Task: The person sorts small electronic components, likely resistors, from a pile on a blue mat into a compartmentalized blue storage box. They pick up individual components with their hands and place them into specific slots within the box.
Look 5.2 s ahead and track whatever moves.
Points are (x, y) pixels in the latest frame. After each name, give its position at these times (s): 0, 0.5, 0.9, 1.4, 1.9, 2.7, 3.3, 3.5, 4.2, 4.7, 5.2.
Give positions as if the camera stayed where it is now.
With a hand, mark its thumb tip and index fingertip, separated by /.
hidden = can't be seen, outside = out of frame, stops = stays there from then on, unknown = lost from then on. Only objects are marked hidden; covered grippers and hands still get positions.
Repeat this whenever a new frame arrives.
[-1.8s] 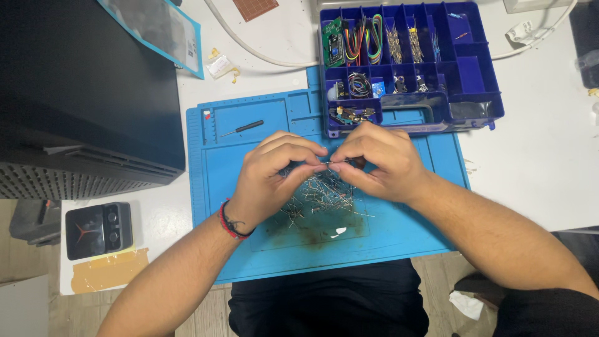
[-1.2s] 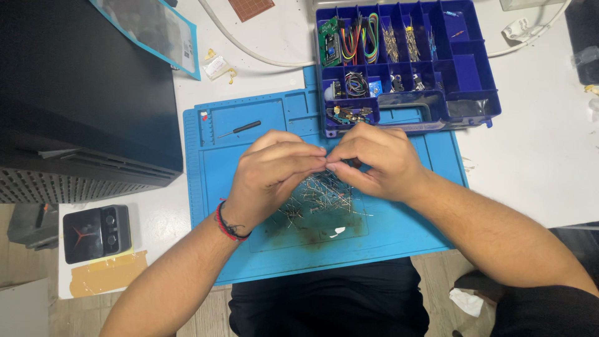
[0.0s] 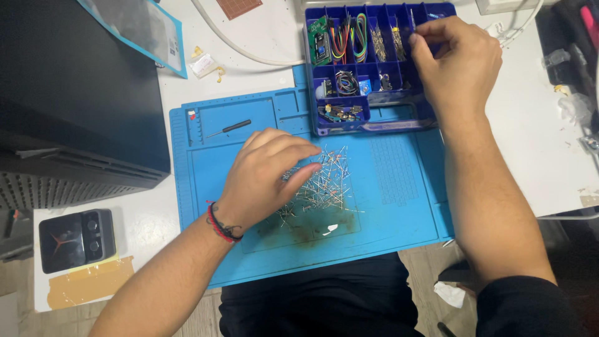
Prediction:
left hand: (319, 167)/(317, 154) (314, 192)/(312, 148) (307, 177)/(302, 176) (311, 163)/(314, 160) (312, 164)/(317, 157) (310, 164)/(316, 161) (307, 158)/(312, 155) (308, 159)/(313, 156) (315, 160)/(314, 153) (310, 158)/(313, 158) (310, 158)/(311, 156)
right hand: (415, 34)/(420, 29) (431, 44)/(436, 19) (385, 86)/(380, 78) (327, 157)/(319, 147) (324, 155)/(324, 157) (322, 158)/(322, 163) (323, 154)/(323, 154) (321, 157)/(321, 157) (325, 152)/(331, 154) (320, 156)/(323, 157) (323, 150)/(329, 157)

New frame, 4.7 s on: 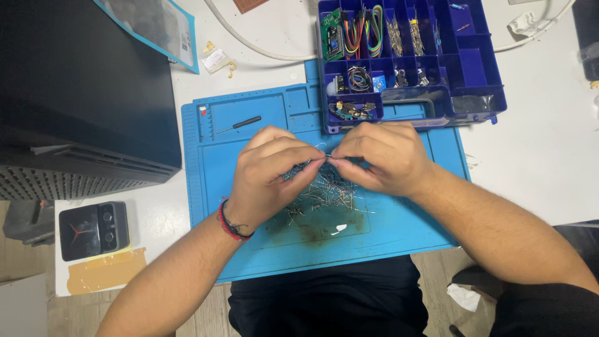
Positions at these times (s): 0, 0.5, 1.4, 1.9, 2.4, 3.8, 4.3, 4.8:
small blue resistor: (328, 156) (329, 154) (325, 157) (326, 158) (326, 150) (325, 153) (326, 147) (433, 20)
left hand: (320, 156)/(323, 156) (320, 156)/(321, 154) (316, 153)/(321, 153) (318, 155)/(320, 154) (317, 150)/(319, 149) (315, 152)/(317, 151) (312, 146)/(314, 145) (318, 151)/(311, 144)
right hand: (330, 155)/(333, 156) (334, 149)/(340, 156) (332, 153)/(335, 158) (331, 156)/(331, 160) (333, 148)/(335, 149) (332, 150)/(334, 153) (337, 141)/(334, 145) (441, 27)/(442, 19)

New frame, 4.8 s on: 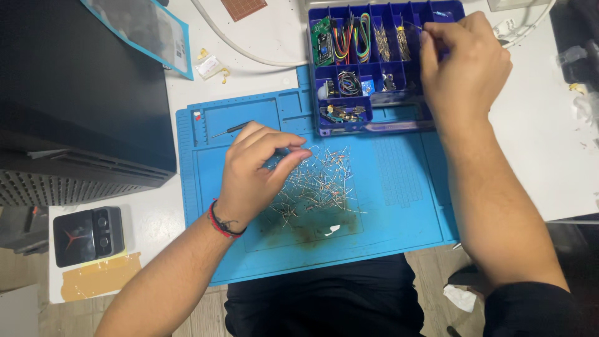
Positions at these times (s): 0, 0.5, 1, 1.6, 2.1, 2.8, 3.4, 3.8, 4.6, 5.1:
left hand: (310, 153)/(302, 146) (313, 160)/(303, 143) (309, 164)/(302, 138) (317, 167)/(314, 155) (313, 161)/(319, 158) (314, 159)/(321, 157) (314, 158)/(314, 154) (309, 158)/(310, 146) (309, 168)/(308, 158) (264, 179)/(286, 143)
right hand: (425, 34)/(426, 26) (370, 87)/(367, 81) (316, 150)/(310, 148) (319, 153)/(317, 154) (319, 154)/(317, 155) (321, 152)/(316, 145) (310, 168)/(303, 127) (340, 118)/(362, 80) (413, 36)/outside (406, 104)/(401, 111)

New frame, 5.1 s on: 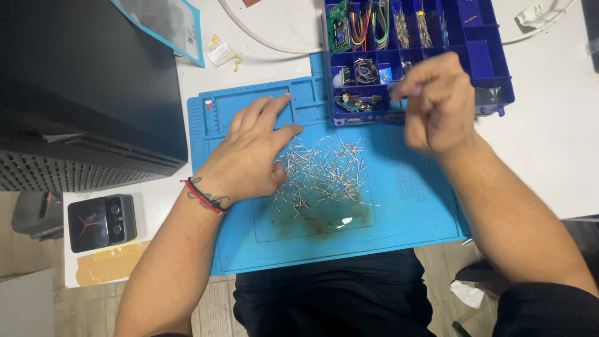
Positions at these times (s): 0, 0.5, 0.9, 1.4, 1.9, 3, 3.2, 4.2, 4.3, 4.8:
small resistor with bent leads: hidden hidden (322, 150) (326, 152) (332, 151) (328, 151) (327, 153) (334, 148) stops
left hand: (276, 168)/(300, 132) (299, 159)/(299, 153) (315, 151)/(312, 149) (318, 155)/(308, 159) (326, 164)/(326, 139) (322, 150)/(323, 154) (321, 152)/(323, 155) (332, 153)/(328, 155) (334, 154)/(329, 155) (332, 149)/(338, 144)
right hand: (428, 93)/(424, 100) (372, 115)/(361, 126) (337, 158)/(331, 136) (334, 149)/(338, 147) (334, 148)/(338, 147) (334, 149)/(332, 148) (333, 149)/(332, 150) (338, 145)/(339, 145) (338, 147)/(341, 145) (340, 141)/(341, 146)

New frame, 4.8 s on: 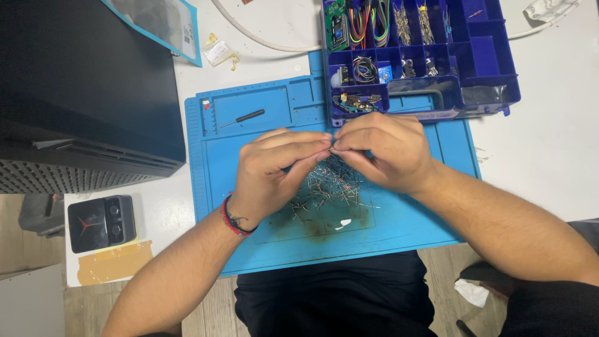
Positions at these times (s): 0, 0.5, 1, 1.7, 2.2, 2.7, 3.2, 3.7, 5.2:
small resistor with bent leads: (332, 149) (332, 150) (331, 147) (329, 148) (329, 156) (334, 168) (330, 161) (334, 159) hidden
left hand: (327, 152)/(332, 147) (326, 154)/(334, 150) (325, 151)/(331, 146) (322, 149)/(325, 144) (326, 156)/(330, 152) (333, 170)/(337, 168) (330, 161)/(331, 160) (331, 162)/(334, 159) (301, 162)/(301, 153)
right hand: (334, 144)/(335, 149) (332, 146)/(337, 151) (334, 140)/(338, 143) (329, 143)/(332, 146) (331, 150)/(332, 154) (334, 163)/(333, 161) (330, 159)/(330, 156) (333, 155)/(333, 158) (344, 139)/(334, 137)

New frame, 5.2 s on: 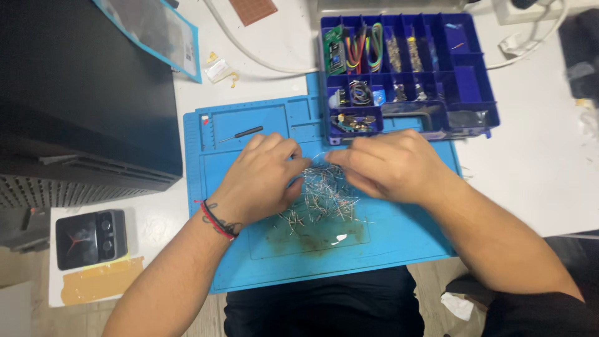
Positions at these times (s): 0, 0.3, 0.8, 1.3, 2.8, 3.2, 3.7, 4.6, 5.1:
small wire-lead resistor: hidden hidden (314, 163) (319, 157) (322, 163) (325, 170) (329, 174) (325, 162) (323, 161)
left hand: (299, 179)/(299, 171) (302, 176)/(308, 172) (309, 162)/(311, 145) (312, 163)/(312, 148) (321, 168)/(320, 163) (323, 174)/(324, 168) (326, 181)/(327, 178) (322, 166)/(328, 160) (317, 163)/(321, 162)
right hand: (343, 159)/(334, 157) (337, 182)/(333, 161) (324, 171)/(323, 160) (326, 158)/(327, 158) (325, 157)/(325, 158) (328, 168)/(329, 167) (328, 174)/(328, 176) (326, 157)/(326, 158) (323, 161)/(326, 159)

